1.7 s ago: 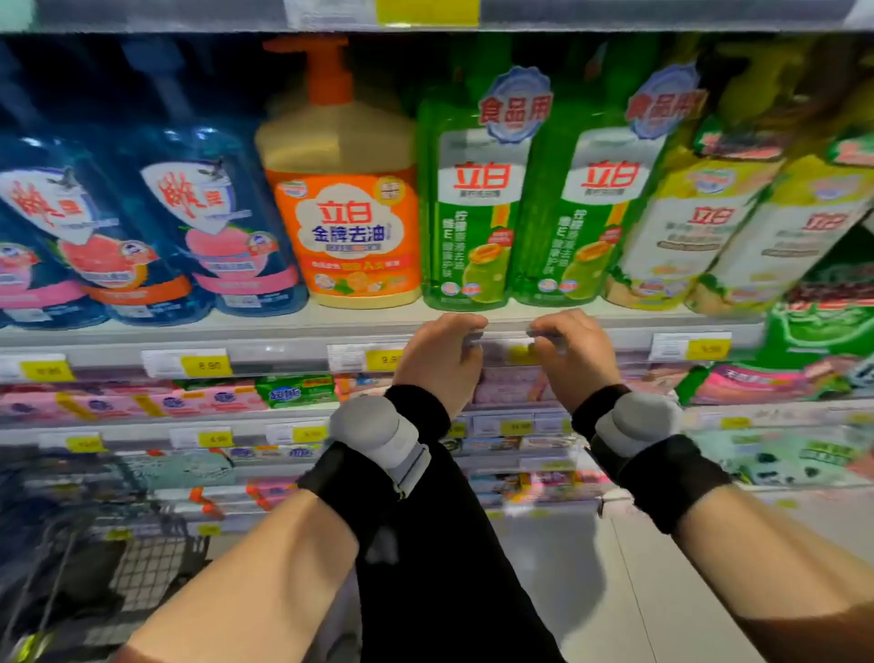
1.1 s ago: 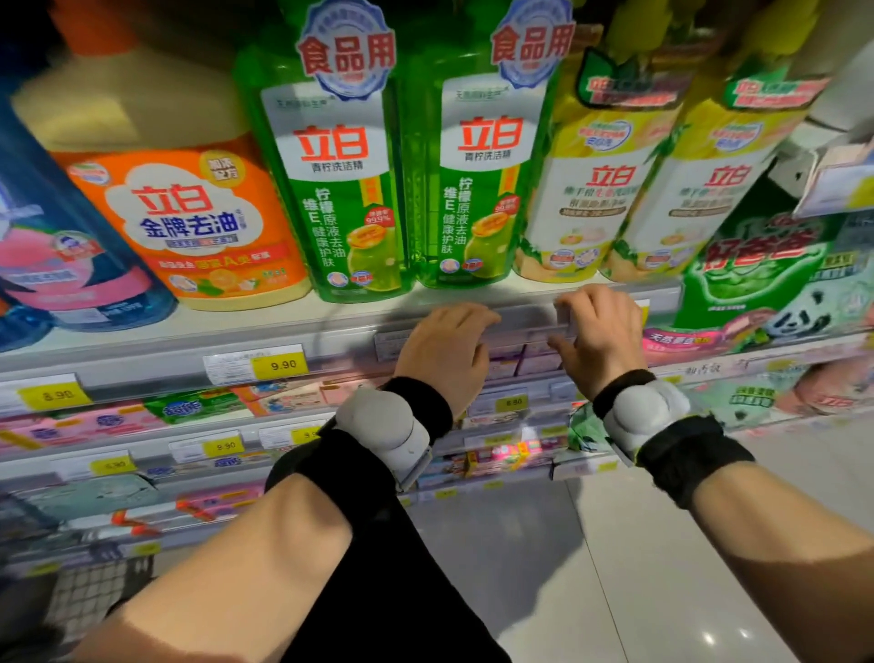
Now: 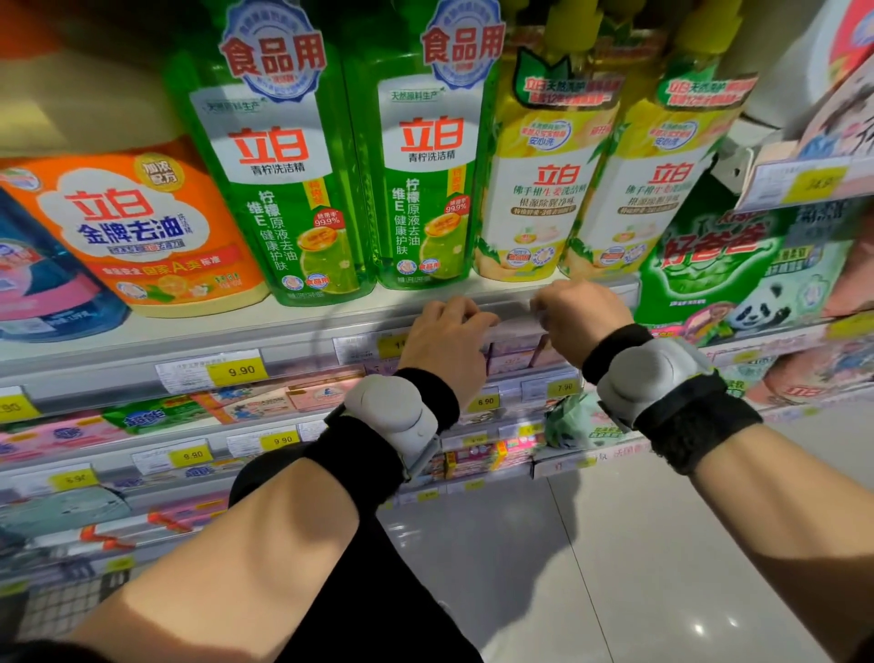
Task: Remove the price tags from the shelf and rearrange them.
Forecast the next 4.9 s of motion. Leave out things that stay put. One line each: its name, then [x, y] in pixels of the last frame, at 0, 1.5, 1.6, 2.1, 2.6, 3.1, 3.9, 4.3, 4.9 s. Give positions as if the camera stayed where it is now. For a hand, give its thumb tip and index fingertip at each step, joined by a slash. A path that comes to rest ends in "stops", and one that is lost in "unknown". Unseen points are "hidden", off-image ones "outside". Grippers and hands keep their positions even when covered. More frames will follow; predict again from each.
white and yellow price tag: hidden [353, 355] [354, 360] [354, 350] [328, 350] [267, 394] hidden hidden hidden
11.90 price tag: [373, 347] [373, 347] [373, 347] [371, 348] [351, 347] [216, 326] [59, 429] hidden hidden
left hand: [474, 337]/[494, 305] [347, 384]/[345, 340] [346, 394]/[343, 344] [351, 368]/[343, 339] [322, 343]/[329, 325] [230, 296]/[277, 324] [120, 369]/[118, 341] [144, 402]/[144, 350] [162, 397]/[167, 363]
right hand: [555, 309]/[538, 305] [410, 366]/[414, 316] [410, 362]/[418, 318] [420, 368]/[426, 336] [388, 320]/[395, 327] [298, 315]/[292, 329] [209, 380]/[211, 378] [276, 390]/[258, 336] [274, 384]/[266, 340]

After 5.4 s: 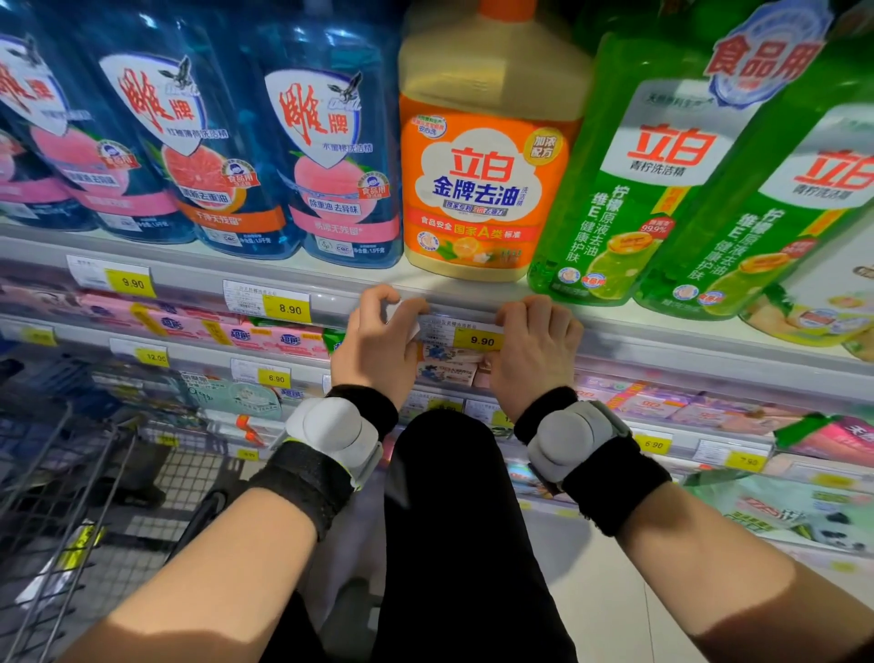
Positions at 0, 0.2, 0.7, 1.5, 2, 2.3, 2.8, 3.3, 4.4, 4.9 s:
9.90 price tag: [460, 334] [460, 334] [454, 339] [326, 323] [201, 388] [173, 383] [158, 288] [236, 293] [232, 298] [225, 300]
left hand: [406, 344]/[424, 309] [406, 337]/[423, 311] [402, 339]/[419, 310] [278, 275]/[303, 265] [170, 325]/[160, 302] [169, 323]/[125, 318] [180, 294]/[174, 290] [248, 308]/[227, 271] [212, 315]/[231, 282] [200, 320]/[227, 270]
right hand: [508, 361]/[510, 325] [511, 362]/[508, 328] [496, 325]/[485, 319] [371, 337]/[356, 328] [243, 423]/[238, 407] [204, 428]/[210, 412] [320, 330]/[314, 289] [326, 319]/[318, 281] [264, 308]/[261, 265] [289, 287]/[281, 298]

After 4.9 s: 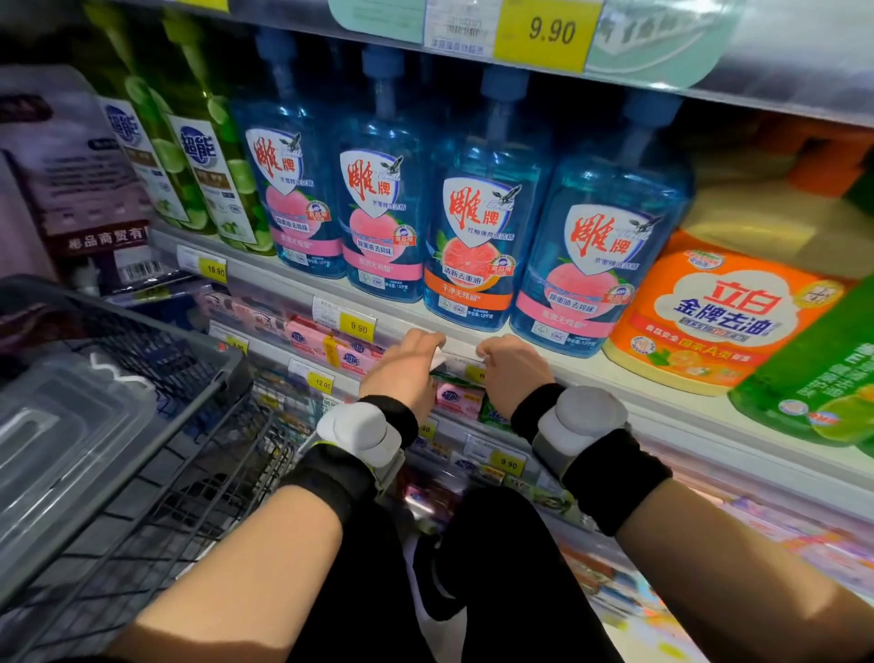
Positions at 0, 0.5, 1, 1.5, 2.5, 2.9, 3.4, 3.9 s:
9.90 price tag: [437, 358] [437, 355] [404, 334] hidden hidden hidden hidden hidden
8.90 price tag: [466, 369] [468, 362] [460, 338] [362, 389] [318, 325] [363, 323] stops
left hand: [414, 371]/[441, 331] [425, 368]/[443, 330] [418, 330]/[432, 309] [360, 342]/[352, 315] [332, 332]/[347, 338] [345, 335]/[366, 304] [333, 347]/[364, 313] [335, 332]/[365, 306]
right hand: [499, 359]/[487, 366] [507, 355]/[500, 349] [485, 345]/[476, 351] [378, 409]/[394, 393] [424, 345]/[417, 330] [416, 342]/[413, 322] [405, 339]/[402, 319] [408, 353]/[403, 334]

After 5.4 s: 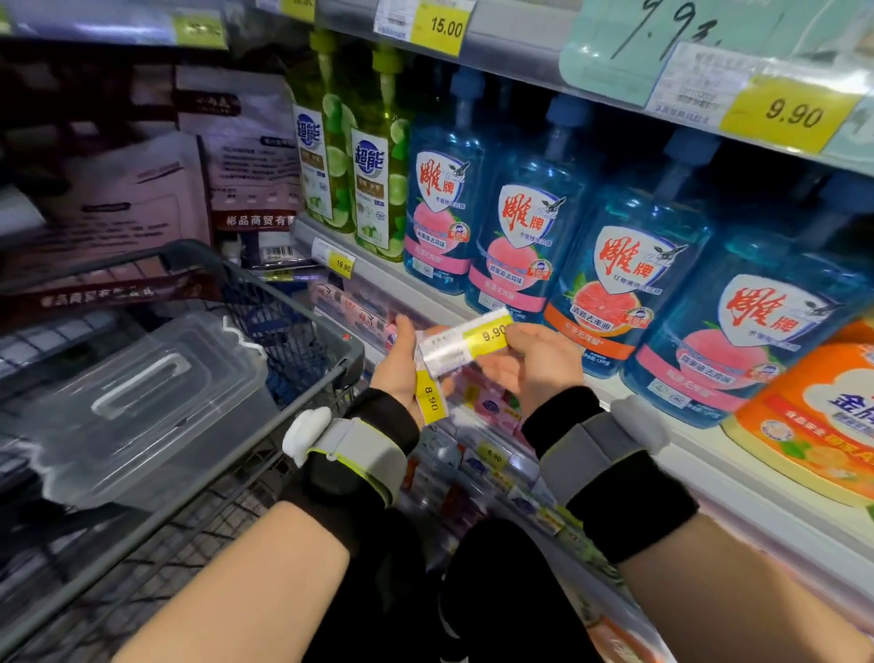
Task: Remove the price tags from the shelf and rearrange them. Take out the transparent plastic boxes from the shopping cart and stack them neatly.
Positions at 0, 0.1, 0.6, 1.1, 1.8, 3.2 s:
8.90 price tag: [427, 387] [422, 385] [377, 403] hidden hidden hidden
9.90 price tag: [466, 340] [447, 339] [355, 362] [302, 403] [292, 398] [265, 374]
left hand: [404, 317]/[454, 334] [381, 317]/[436, 331] [348, 322]/[368, 333] [287, 364]/[282, 344] [212, 352]/[248, 346] [203, 376]/[225, 323]
right hand: [503, 332]/[500, 334] [484, 347]/[486, 346] [384, 382]/[397, 400] [317, 448]/[314, 419] [270, 434]/[250, 406] [238, 397]/[244, 397]

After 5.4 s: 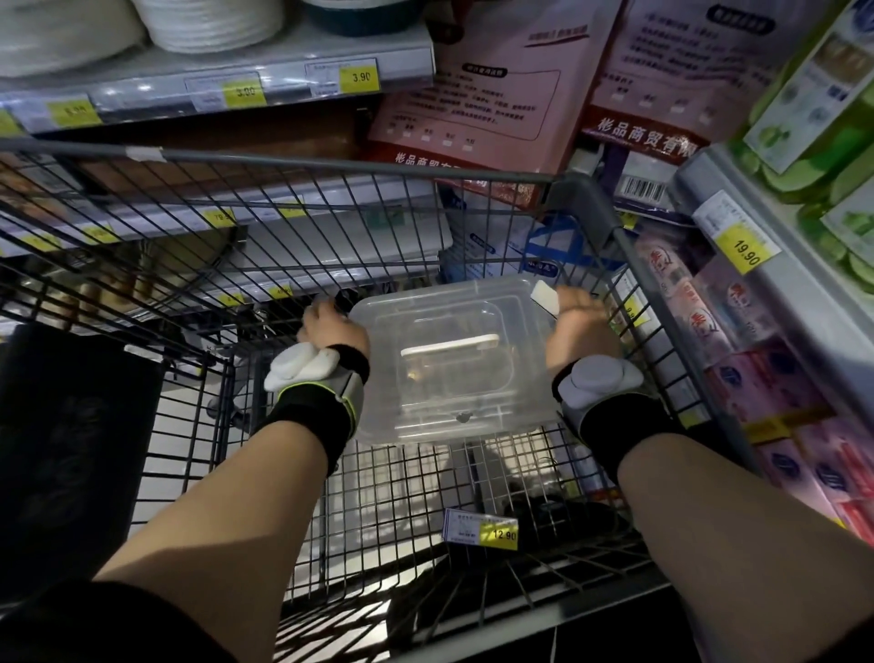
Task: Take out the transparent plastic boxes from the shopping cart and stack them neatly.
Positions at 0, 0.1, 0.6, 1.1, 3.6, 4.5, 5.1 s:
9.90 price tag: [545, 297] [531, 301] [556, 297] [537, 288] [481, 427] stops
clear box lid with white handle: [451, 355] [451, 355] [457, 346] [387, 325] [383, 340] [449, 374] [444, 374]
left hand: [342, 324]/[330, 310] [405, 292]/[399, 288] [457, 334]/[450, 339] [397, 301]/[394, 298] [380, 324]/[371, 321] [399, 375]/[400, 337] [369, 374]/[337, 366]
right hand: [562, 323]/[563, 291] [551, 320]/[541, 283] [564, 318]/[562, 299] [532, 307]/[542, 286] [512, 339]/[513, 313] [529, 343]/[558, 330] [526, 343]/[561, 327]

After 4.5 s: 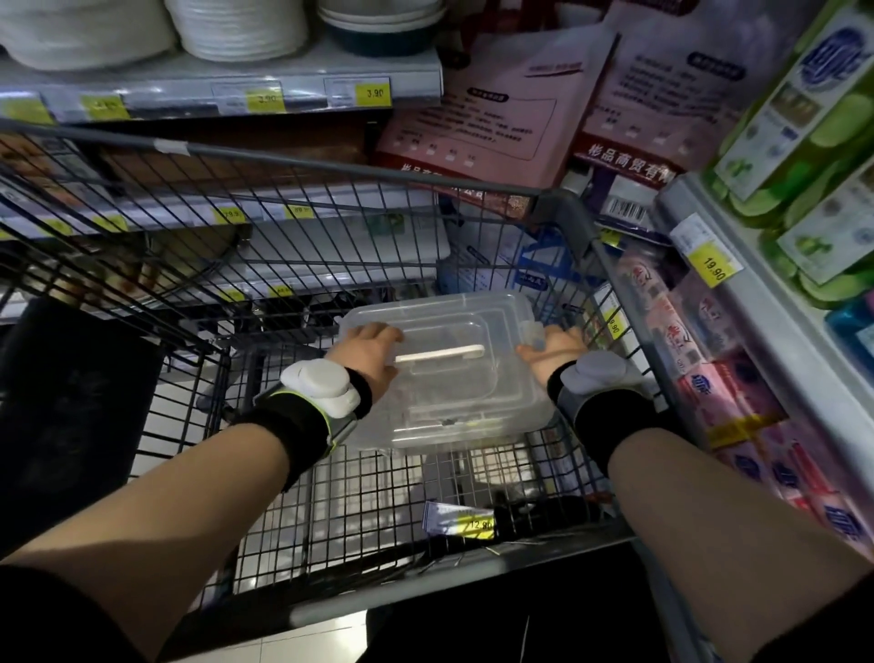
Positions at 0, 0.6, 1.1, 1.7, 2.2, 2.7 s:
clear box lid with white handle: [442, 362] [439, 364] [435, 363] [434, 360] [434, 359] [435, 333]
transparent plastic box: [448, 396] [448, 396] [448, 396] [448, 396] [436, 392] [438, 380]
left hand: [394, 367]/[397, 333] [366, 365]/[336, 358] [377, 354]/[343, 390] [366, 379]/[327, 385] [357, 368]/[328, 369] [359, 350]/[334, 348]

